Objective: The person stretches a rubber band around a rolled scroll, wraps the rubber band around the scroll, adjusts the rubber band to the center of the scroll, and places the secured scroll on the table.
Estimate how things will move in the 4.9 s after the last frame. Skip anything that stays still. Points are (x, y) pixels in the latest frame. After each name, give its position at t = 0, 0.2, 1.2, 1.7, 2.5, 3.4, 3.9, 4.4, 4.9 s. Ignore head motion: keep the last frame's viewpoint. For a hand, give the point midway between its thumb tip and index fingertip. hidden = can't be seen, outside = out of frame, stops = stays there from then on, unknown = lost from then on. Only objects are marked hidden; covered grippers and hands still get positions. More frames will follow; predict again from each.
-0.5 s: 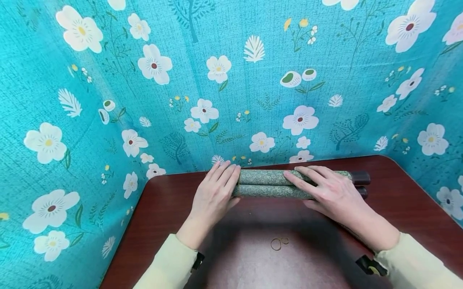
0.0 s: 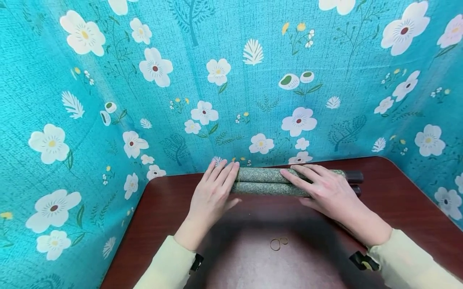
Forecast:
green patterned scroll: (283, 181) (282, 183) (280, 183) (276, 184) (278, 186) (276, 186) stops
left hand: (244, 182) (240, 181) (239, 182) (248, 184) (242, 185) (242, 185) (248, 187) (250, 186) (253, 188)
right hand: (294, 188) (293, 189) (290, 190) (286, 192) (288, 193) (286, 192) stops

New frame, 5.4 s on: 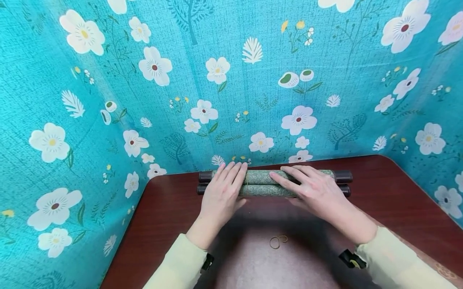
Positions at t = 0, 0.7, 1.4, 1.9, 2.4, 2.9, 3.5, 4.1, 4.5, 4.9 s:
green patterned scroll: (274, 183) (268, 184) (264, 184) (264, 184) (260, 182) (266, 186) (263, 188) (261, 188) (264, 189) (265, 190)
yellow rubber band: hidden (242, 183) (237, 182) (236, 182) (240, 184) (243, 186) (242, 187) (247, 188) (251, 188) (253, 188)
left hand: (252, 183) (246, 185) (241, 186) (242, 185) (248, 183) (246, 187) (250, 188) (256, 190) (249, 189) (255, 191)
right hand: (283, 189) (290, 189) (298, 189) (299, 190) (297, 189) (301, 191) (296, 192) stops

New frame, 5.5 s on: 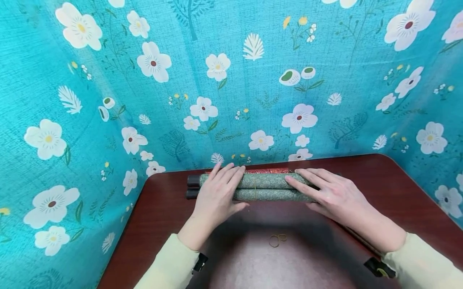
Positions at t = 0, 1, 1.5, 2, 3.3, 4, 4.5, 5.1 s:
green patterned scroll: (263, 187) (255, 188) (252, 193) (248, 191) stops
yellow rubber band: (255, 187) (252, 190) (248, 193) (246, 191) stops
left hand: (253, 187) (258, 189) (243, 196) (237, 207) (243, 214) (259, 213) (275, 222) (279, 234)
right hand: (297, 192) (290, 193) (283, 196) (276, 193) (279, 188) (303, 194) (310, 205) (313, 217)

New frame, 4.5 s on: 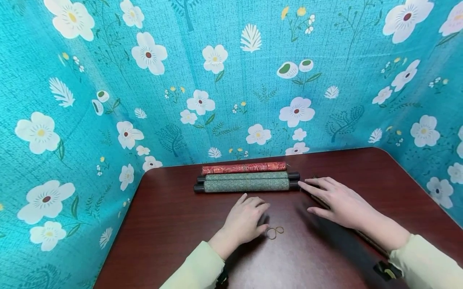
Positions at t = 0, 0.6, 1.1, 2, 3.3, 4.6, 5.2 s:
yellow rubber band: (275, 232) (275, 232) (276, 231) (272, 216) (268, 203) stops
left hand: (273, 215) (277, 227) (275, 229) (269, 211) (265, 201) (271, 203) (275, 211)
right hand: (308, 198) (311, 209) (309, 215) (294, 209) (278, 203) stops

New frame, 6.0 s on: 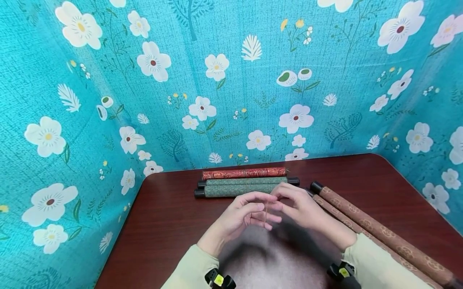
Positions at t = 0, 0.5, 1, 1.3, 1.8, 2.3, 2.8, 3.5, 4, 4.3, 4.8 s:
brown patterned scroll: (370, 229) (370, 229) (370, 229) (370, 229) (370, 229) (370, 229) (370, 229) (361, 221) (353, 209) (347, 200) (322, 196)
yellow rubber band: (265, 212) (261, 202) (258, 196) (253, 193) (249, 191) (247, 191) (248, 190) (249, 193) (248, 193) (252, 193) (252, 191)
left hand: (276, 204) (271, 196) (265, 194) (259, 189) (255, 186) (253, 187) (254, 187) (255, 190) (255, 192) (258, 191) (258, 187)
right hand: (275, 203) (278, 208) (289, 213) (308, 209) (349, 213) (374, 235) (382, 242) (392, 237) unknown

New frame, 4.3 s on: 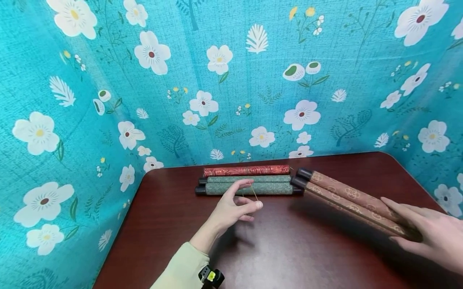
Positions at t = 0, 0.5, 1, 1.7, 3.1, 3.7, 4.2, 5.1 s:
brown patterned scroll: (360, 208) (333, 205) (322, 206) (318, 209) (314, 194) (310, 188) (306, 179) (310, 175)
yellow rubber band: (255, 194) (255, 192) (255, 190) (256, 199) (249, 183) (258, 183) (260, 178) (260, 174)
left hand: (261, 192) (261, 188) (262, 188) (266, 196) (260, 193) (265, 204) (269, 206) (253, 183)
right hand: (389, 219) (359, 214) (345, 211) (334, 211) (324, 198) (317, 190) (315, 182) (320, 178)

